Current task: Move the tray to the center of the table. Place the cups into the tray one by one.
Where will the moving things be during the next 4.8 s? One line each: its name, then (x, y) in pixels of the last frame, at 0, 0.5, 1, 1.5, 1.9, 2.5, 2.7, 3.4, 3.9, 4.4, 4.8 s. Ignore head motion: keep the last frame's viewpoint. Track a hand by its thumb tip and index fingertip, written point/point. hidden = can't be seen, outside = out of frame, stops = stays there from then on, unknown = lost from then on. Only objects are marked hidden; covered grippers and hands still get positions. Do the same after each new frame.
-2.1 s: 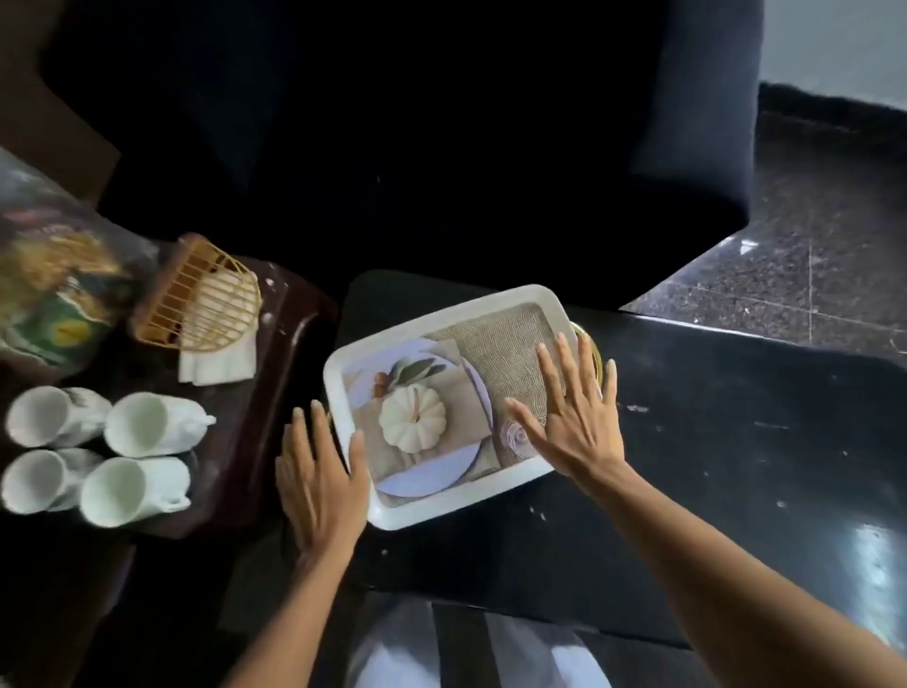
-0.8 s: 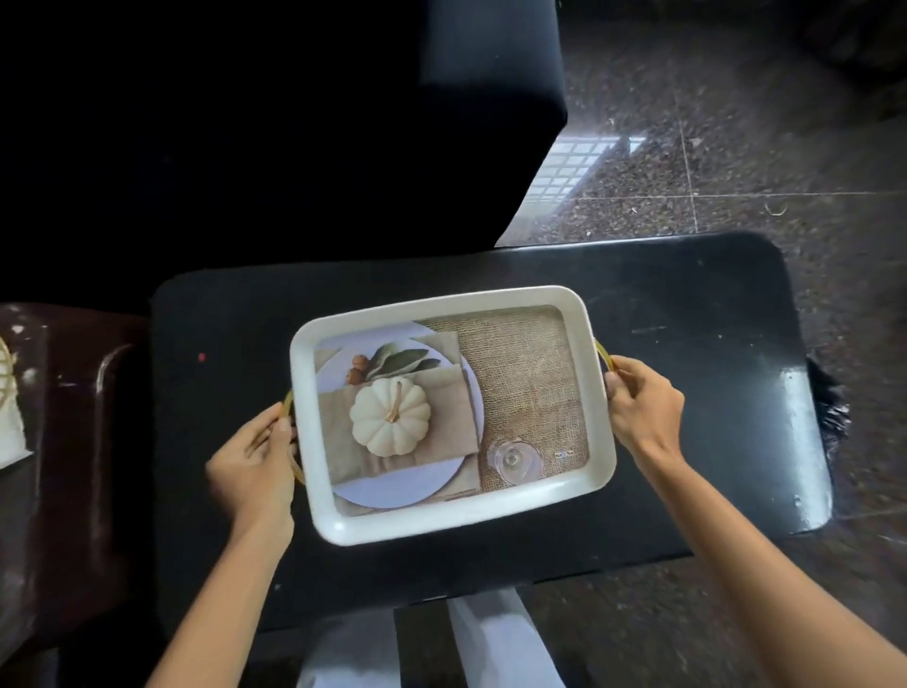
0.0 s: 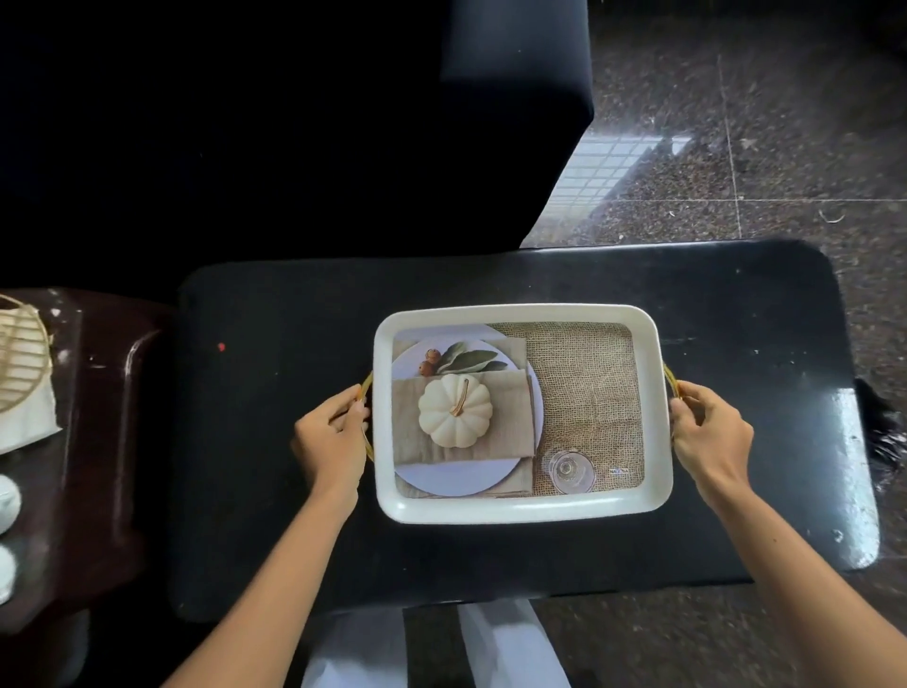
white tray with gold handles: (522, 413) (553, 399) stops
plain white mug: (4, 573) (4, 573) (4, 573) (4, 573) outside (99, 584) (250, 532) (419, 469) stops
left hand: (356, 406)/(352, 388) (289, 431)/(270, 396) outside outside outside outside (167, 559)/(171, 534) (378, 481)/(383, 467) (384, 486)/(390, 479) (278, 526)/(278, 502) outside
right hand: (678, 401)/(670, 386) (533, 406)/(552, 372) (51, 639)/(68, 527) outside outside (132, 601)/(122, 597) (288, 561)/(278, 551) (455, 484)/(449, 470) (460, 485)/(455, 474) (426, 505)/(419, 467) (141, 563)/(132, 525)

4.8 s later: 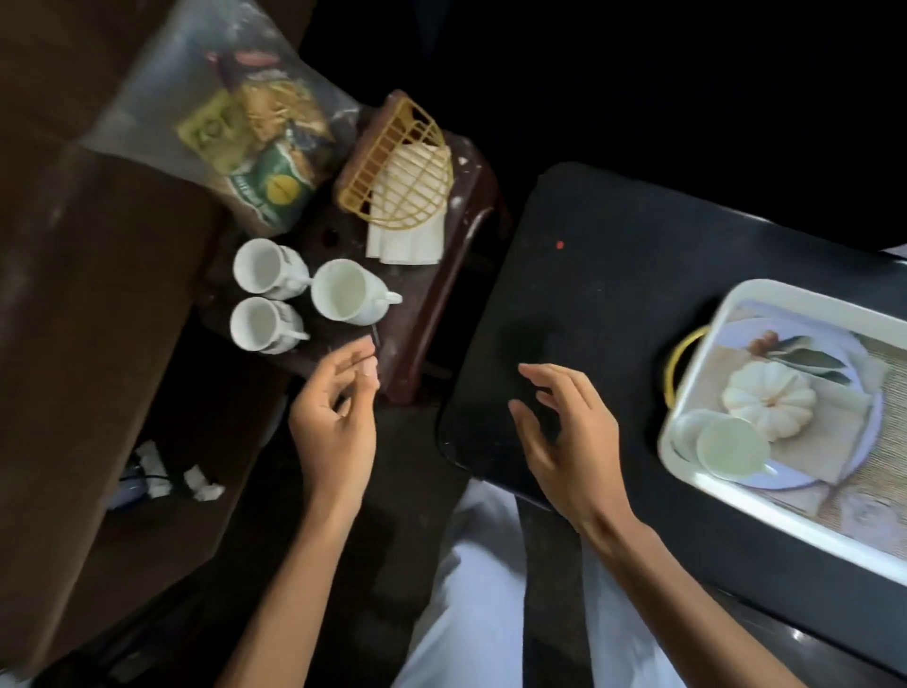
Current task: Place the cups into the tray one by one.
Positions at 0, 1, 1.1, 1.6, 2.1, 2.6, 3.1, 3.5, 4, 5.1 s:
plain white mug: (349, 292) (351, 289) (352, 290) (424, 292) (657, 319) (784, 371) (751, 390) (744, 388) stops
left hand: (365, 363)/(369, 340) (309, 291)/(306, 267) (310, 291)/(308, 266) (364, 292)/(363, 255) (614, 312)/(622, 273) (759, 353)/(790, 324) (729, 375)/(763, 351) (720, 372)/(745, 353) (649, 369)/(655, 334) (259, 336)/(234, 303)
right hand: (518, 405)/(522, 371) (388, 295)/(390, 283) (389, 295)/(391, 283) (469, 304)/(462, 296) (715, 347)/(712, 337) (831, 399)/(831, 389) (802, 415)/(801, 405) (796, 413)/(795, 403) (769, 411)/(775, 371) (301, 353)/(313, 320)

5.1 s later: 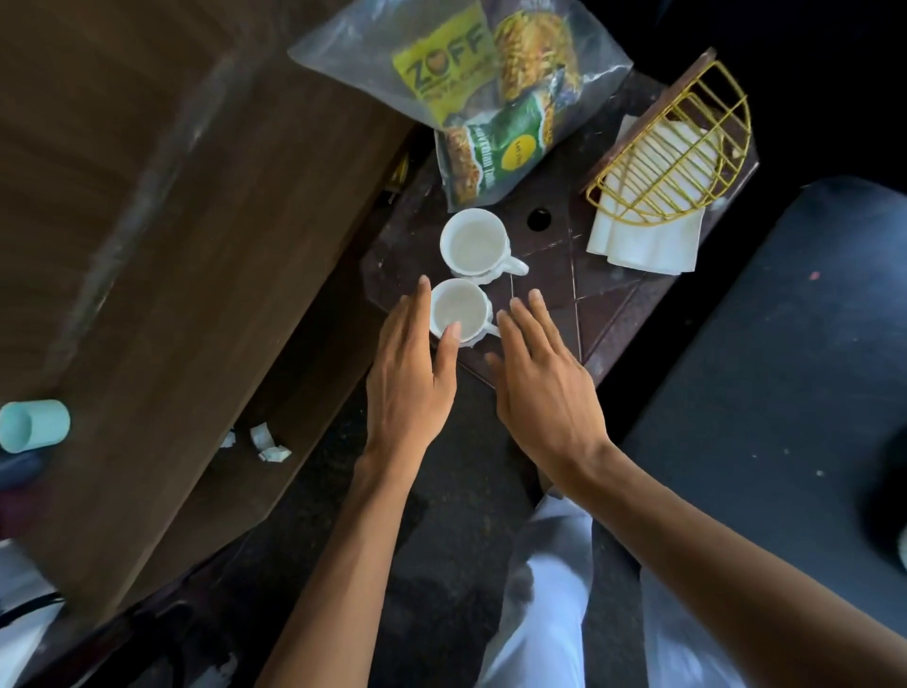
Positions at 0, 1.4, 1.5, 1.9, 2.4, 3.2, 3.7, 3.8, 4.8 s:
white patterned cup: (459, 312) (892, 502) outside outside outside outside stops
white patterned cup: (476, 244) (476, 244) (476, 244) (476, 244) (476, 244) (476, 244) (476, 244) (476, 244) (527, 274)
left hand: (452, 327)/(420, 281) (878, 495)/outside outside outside outside outside (532, 308)/(515, 258) (475, 266)/(452, 225) (469, 252)/(503, 249)
right hand: (497, 355)/(509, 317) outside outside outside outside outside (741, 402)/(742, 369) (658, 349)/(661, 322) (574, 287)/(571, 286)

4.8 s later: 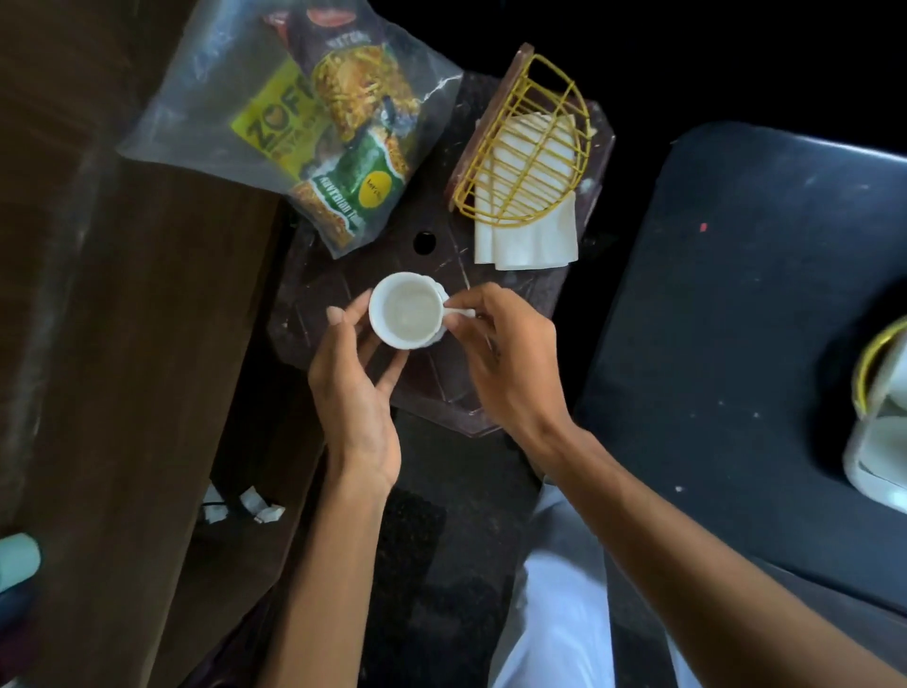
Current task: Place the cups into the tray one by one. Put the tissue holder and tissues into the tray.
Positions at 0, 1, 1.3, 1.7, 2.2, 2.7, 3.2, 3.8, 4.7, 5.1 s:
white patterned cup: (408, 309) outside outside outside outside stops
gold wire tissue holder with wooden base: (519, 139) (519, 139) (519, 139) (519, 139) (519, 139) (519, 139) (519, 139) (515, 104) outside outside
left hand: (334, 310)/(376, 293) outside outside outside outside (623, 253)/(610, 221) (573, 196)/(542, 104) (568, 158)/(503, 85) outside outside
right hand: (452, 313)/(451, 311) outside outside outside outside (869, 317)/(883, 283) (571, 233)/(595, 178) (617, 204)/(623, 173) outside outside

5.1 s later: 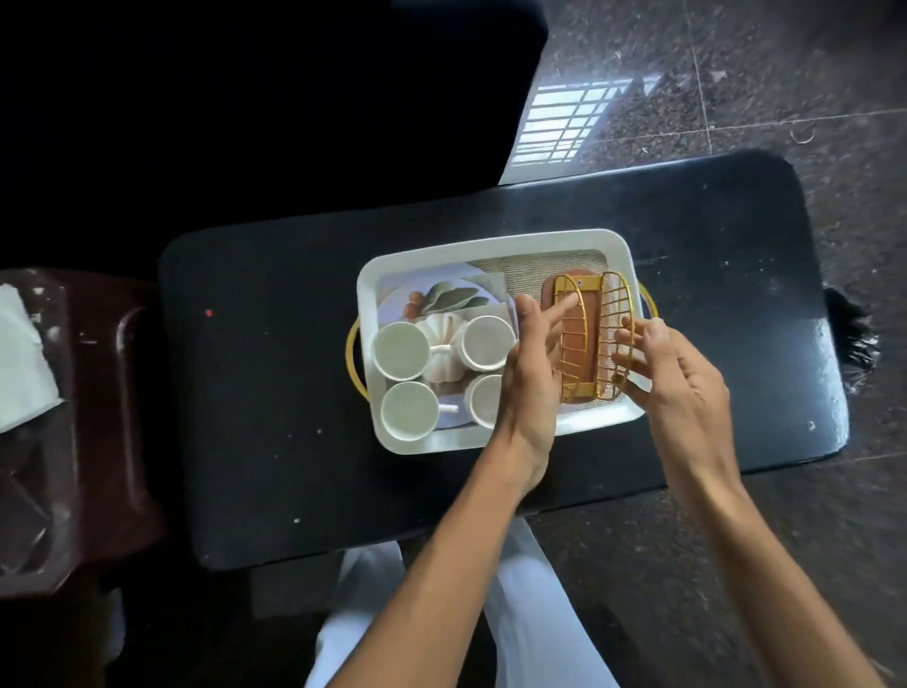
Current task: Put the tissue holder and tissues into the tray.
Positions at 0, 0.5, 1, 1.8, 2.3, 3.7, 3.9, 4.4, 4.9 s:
stack of white tissues: (21, 360) (21, 360) (21, 360) (21, 360) (21, 360) (440, 407) (556, 375) (621, 332) (590, 325)
left hand: (533, 298)/(584, 290) (573, 301)/(593, 303) (541, 323)/(544, 306) outside outside (404, 375)/(382, 334) (533, 330)/(528, 303) (611, 276)/(607, 269) (581, 292)/(588, 265)
right hand: (656, 318)/(612, 324) (660, 317)/(624, 338) (604, 317)/(603, 309) outside/(15, 373) outside/(25, 386) (464, 410)/(458, 381) (569, 396)/(575, 366) (641, 354)/(649, 340) (587, 344)/(635, 325)

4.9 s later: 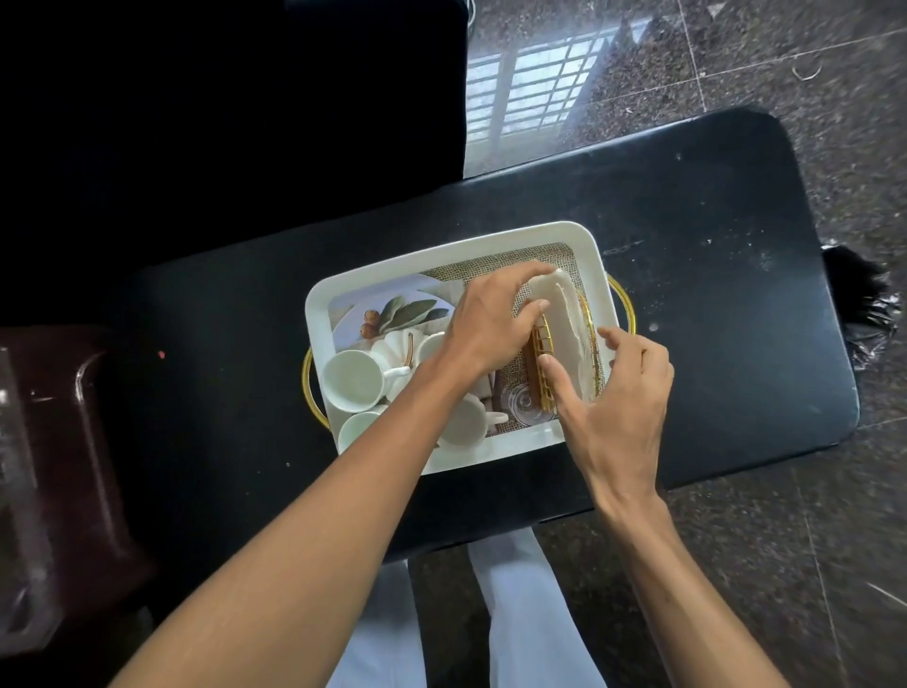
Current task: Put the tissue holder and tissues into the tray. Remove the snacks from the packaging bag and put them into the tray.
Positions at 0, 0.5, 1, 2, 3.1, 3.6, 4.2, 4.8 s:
left hand: (542, 299)/(548, 267) (406, 368)/(417, 348) (140, 500)/(136, 470) outside unknown
right hand: (548, 359)/(601, 332) (536, 375)/(585, 331) (340, 425)/(366, 361) outside unknown

